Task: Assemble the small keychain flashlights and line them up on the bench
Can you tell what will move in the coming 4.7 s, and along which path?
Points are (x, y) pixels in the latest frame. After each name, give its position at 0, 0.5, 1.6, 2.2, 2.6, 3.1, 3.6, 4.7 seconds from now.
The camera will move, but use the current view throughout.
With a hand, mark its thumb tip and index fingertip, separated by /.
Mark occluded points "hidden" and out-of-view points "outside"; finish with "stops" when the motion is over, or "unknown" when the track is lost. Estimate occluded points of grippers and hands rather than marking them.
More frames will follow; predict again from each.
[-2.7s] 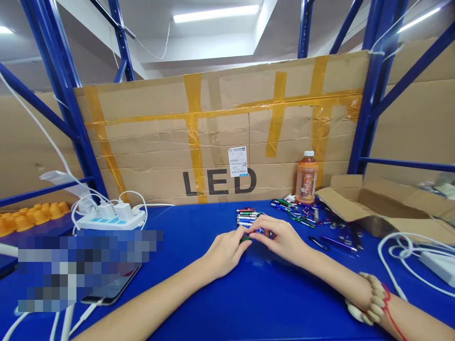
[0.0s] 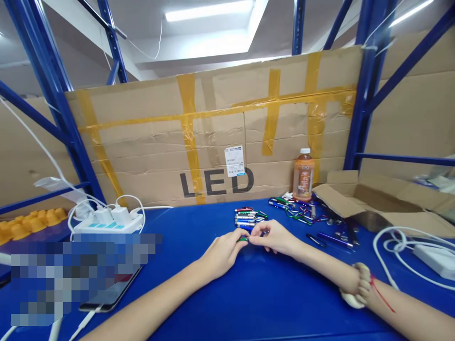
green keychain flashlight: (243, 239) (241, 233) (240, 234) (242, 239) (238, 235) (238, 237) (237, 233) (235, 233)
left hand: (246, 241)/(250, 239) (240, 234)/(247, 235) (239, 238)/(246, 235) (241, 242)/(247, 240) (241, 237)/(243, 240) (242, 238)/(244, 237) (239, 235)/(243, 235) (240, 234)/(241, 229)
right hand: (246, 239)/(251, 240) (248, 237)/(244, 229) (243, 235)/(248, 237) (243, 240)/(252, 242) (239, 233)/(248, 238) (241, 229)/(248, 236) (239, 229)/(248, 235) (239, 231)/(241, 226)

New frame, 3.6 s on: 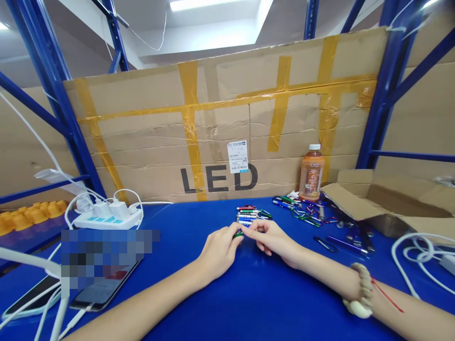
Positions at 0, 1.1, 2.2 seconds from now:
right hand: (240, 229)/(250, 235) (241, 231)/(243, 225) (244, 225)/(247, 220)

